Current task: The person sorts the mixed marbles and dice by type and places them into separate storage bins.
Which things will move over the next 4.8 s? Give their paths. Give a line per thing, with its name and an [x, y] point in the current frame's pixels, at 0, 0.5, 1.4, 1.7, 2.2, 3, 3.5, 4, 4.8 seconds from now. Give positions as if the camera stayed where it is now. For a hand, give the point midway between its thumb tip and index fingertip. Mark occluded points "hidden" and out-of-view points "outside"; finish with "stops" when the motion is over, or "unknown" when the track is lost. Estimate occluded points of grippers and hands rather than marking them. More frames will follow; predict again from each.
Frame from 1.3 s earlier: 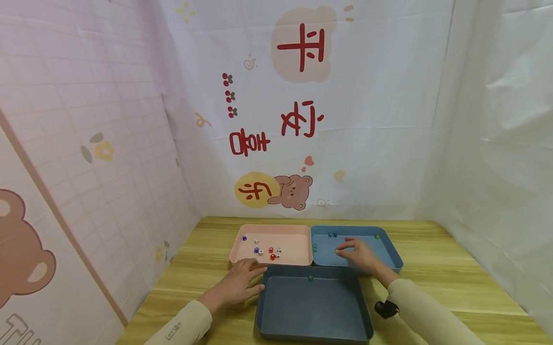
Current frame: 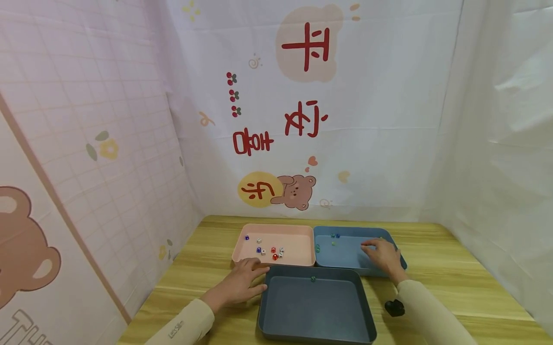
dark green glass marble: [313, 280] [313, 280] [313, 280] [313, 280] [314, 279] [316, 281] [323, 267] [337, 255] [356, 250]
right hand: [364, 248] [351, 254] [324, 272] [321, 280] [318, 283] [318, 285] [325, 271] [339, 259] [362, 242]

